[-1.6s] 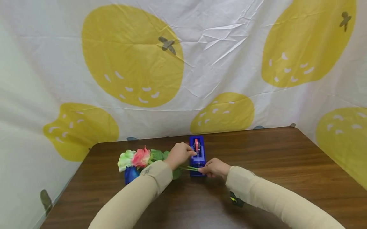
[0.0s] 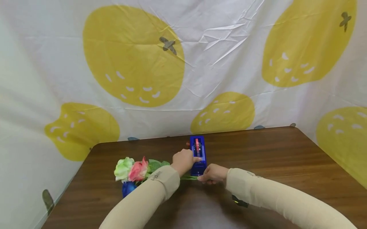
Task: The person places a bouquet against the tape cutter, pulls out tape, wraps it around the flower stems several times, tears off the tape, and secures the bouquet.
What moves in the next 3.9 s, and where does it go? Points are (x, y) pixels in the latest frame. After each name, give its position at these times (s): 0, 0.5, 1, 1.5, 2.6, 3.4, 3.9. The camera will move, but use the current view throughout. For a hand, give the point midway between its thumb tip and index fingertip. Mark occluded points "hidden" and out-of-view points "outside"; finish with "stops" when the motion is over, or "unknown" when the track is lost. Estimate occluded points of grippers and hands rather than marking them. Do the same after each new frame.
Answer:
bouquet of artificial roses: (151, 170) (148, 172) (148, 174) (147, 174) (144, 173) (145, 171) (163, 148)
left hand: (193, 156) (194, 168) (193, 169) (193, 166) (194, 164) (193, 167) (193, 171)
right hand: (198, 176) (198, 176) (199, 175) (198, 170) (196, 166) (197, 165) (197, 178)

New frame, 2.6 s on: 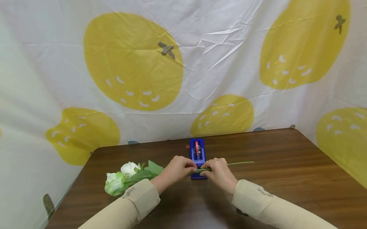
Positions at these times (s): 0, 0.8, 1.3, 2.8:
bouquet of artificial roses: (144, 176) (145, 174) (163, 151) hidden
left hand: (193, 166) (193, 170) (193, 173) unknown
right hand: (196, 168) (197, 167) (197, 180) unknown

